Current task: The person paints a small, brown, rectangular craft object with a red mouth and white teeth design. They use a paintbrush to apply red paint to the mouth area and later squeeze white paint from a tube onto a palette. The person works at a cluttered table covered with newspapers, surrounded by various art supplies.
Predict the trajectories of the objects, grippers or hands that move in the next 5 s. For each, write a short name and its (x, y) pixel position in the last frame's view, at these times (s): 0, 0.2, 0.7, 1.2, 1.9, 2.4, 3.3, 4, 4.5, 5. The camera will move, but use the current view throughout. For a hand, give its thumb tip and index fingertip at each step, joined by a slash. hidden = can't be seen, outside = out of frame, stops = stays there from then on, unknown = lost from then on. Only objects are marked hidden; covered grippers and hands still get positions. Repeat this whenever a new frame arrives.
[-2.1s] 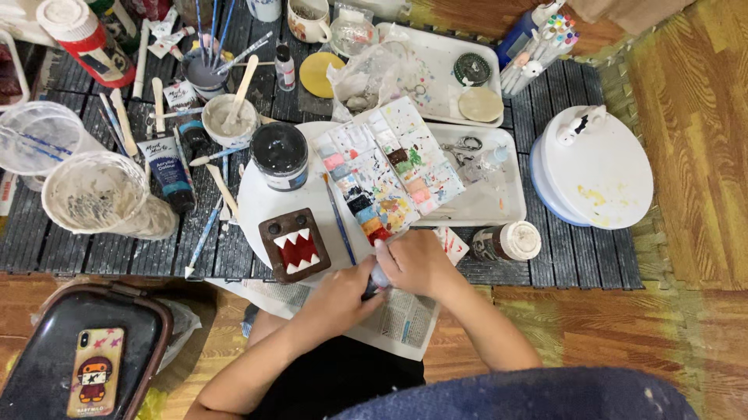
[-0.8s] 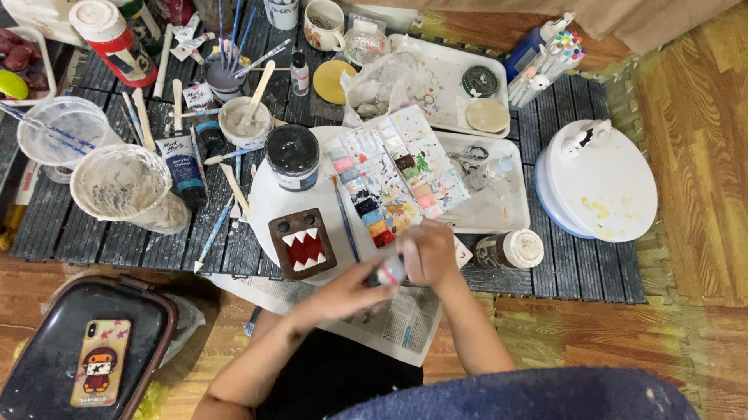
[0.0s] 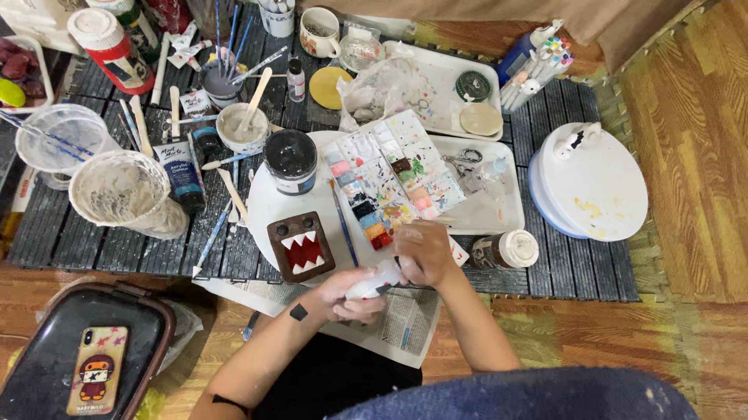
small white squeeze bottle: (373, 283) (379, 272) (354, 283) (352, 259) (344, 286) (353, 307) (340, 300) (311, 285) (292, 275) (340, 245)
small black bottle cap: hidden hidden (383, 248) (378, 244) (379, 243) (383, 260) (381, 264) (358, 266) (336, 234) (334, 232)
left hand: (376, 269)/(400, 285) (389, 285)/(388, 263) (362, 271)/(383, 276) (363, 277)/(362, 246) (356, 301)/(354, 269) (363, 321)/(344, 290) (353, 315)/(326, 284) (328, 297)/(293, 272) (316, 282)/(284, 254) (360, 253)/(325, 200)
right hand: (396, 253)/(400, 251) (388, 244)/(400, 252) (379, 256)/(380, 242) (381, 251)/(378, 238) (384, 249)/(386, 236) (391, 265)/(389, 254) (386, 268)/(393, 252) (357, 277)/(364, 259) (333, 243)/(345, 238) (353, 266)/(354, 227)

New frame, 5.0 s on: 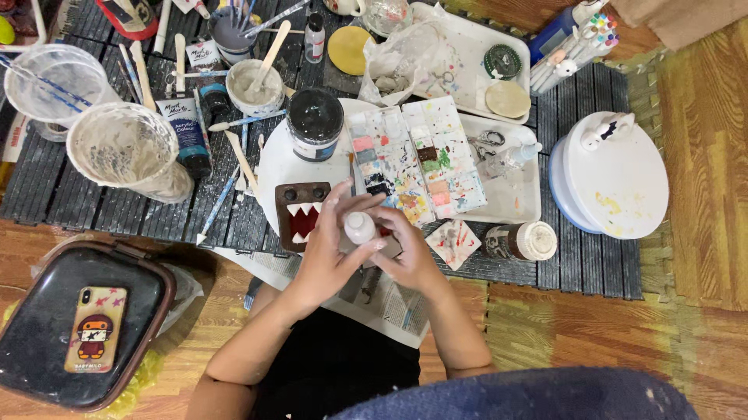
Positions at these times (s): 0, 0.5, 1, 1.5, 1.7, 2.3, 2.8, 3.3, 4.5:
small white squeeze bottle: (358, 230) (400, 127) (398, 113) (398, 111) (398, 111) (404, 103) (413, 106) (456, 104) (450, 100)
left hand: (381, 243)/(348, 181) (257, 175)/(269, 163) (261, 178)/(274, 164) (264, 177)/(278, 165) stops
right hand: (368, 251)/(373, 209) (402, 151)/(413, 118) (405, 132)/(408, 100) (404, 129)/(405, 97) (405, 128)/(406, 97) (412, 123)/(412, 90) (419, 124)/(418, 92) (461, 125)/(468, 91) (458, 118)/(464, 86)

